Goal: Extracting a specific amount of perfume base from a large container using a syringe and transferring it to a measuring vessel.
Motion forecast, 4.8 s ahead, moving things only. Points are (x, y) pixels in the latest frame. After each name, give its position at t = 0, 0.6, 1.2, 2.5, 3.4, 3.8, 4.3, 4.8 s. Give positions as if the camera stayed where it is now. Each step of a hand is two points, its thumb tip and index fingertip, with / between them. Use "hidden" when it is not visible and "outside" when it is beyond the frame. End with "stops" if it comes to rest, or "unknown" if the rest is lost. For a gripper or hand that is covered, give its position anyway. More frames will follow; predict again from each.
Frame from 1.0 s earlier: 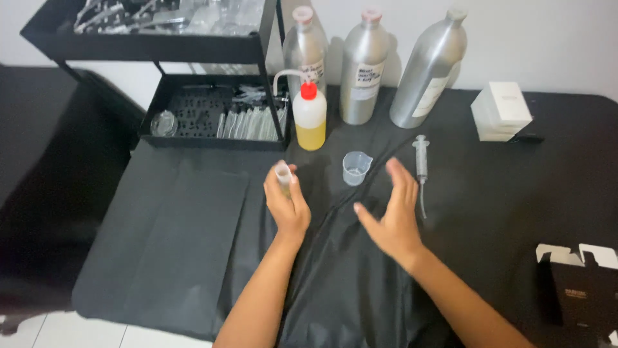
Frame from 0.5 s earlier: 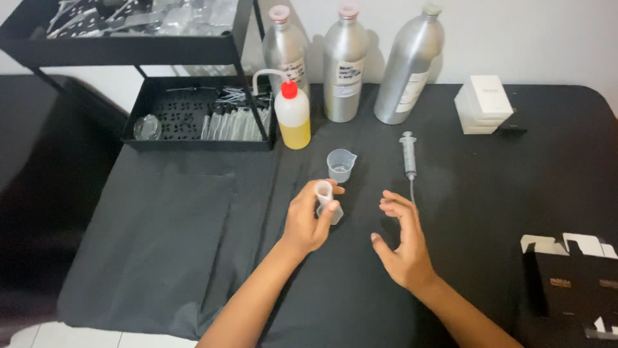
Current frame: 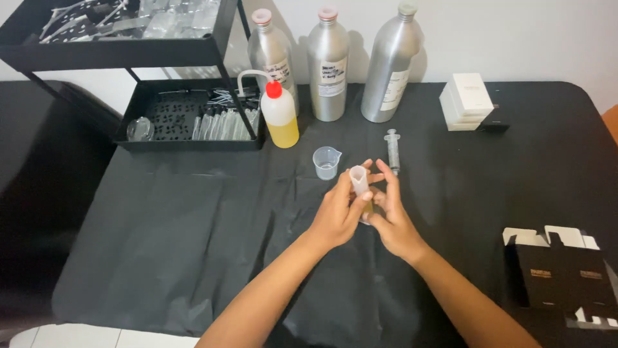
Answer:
plastic graduated cylinder: (364, 195) (403, 177) (396, 176) (376, 187) (379, 187) (381, 186) stops
small clear plastic beaker: (326, 162) (326, 162) (342, 186) (337, 198) stops
left hand: (373, 193)/(370, 172) (336, 186)/(308, 138) (357, 199)/(339, 173) (356, 207)/(336, 188) (357, 207)/(338, 188) stops
right hand: (364, 214)/(378, 161) (404, 191)/(392, 172) (398, 185)/(394, 171) (384, 191)/(378, 178) (390, 191)/(380, 178) (392, 189)/(381, 176) (395, 186)/(383, 175) (400, 183)/(385, 173)

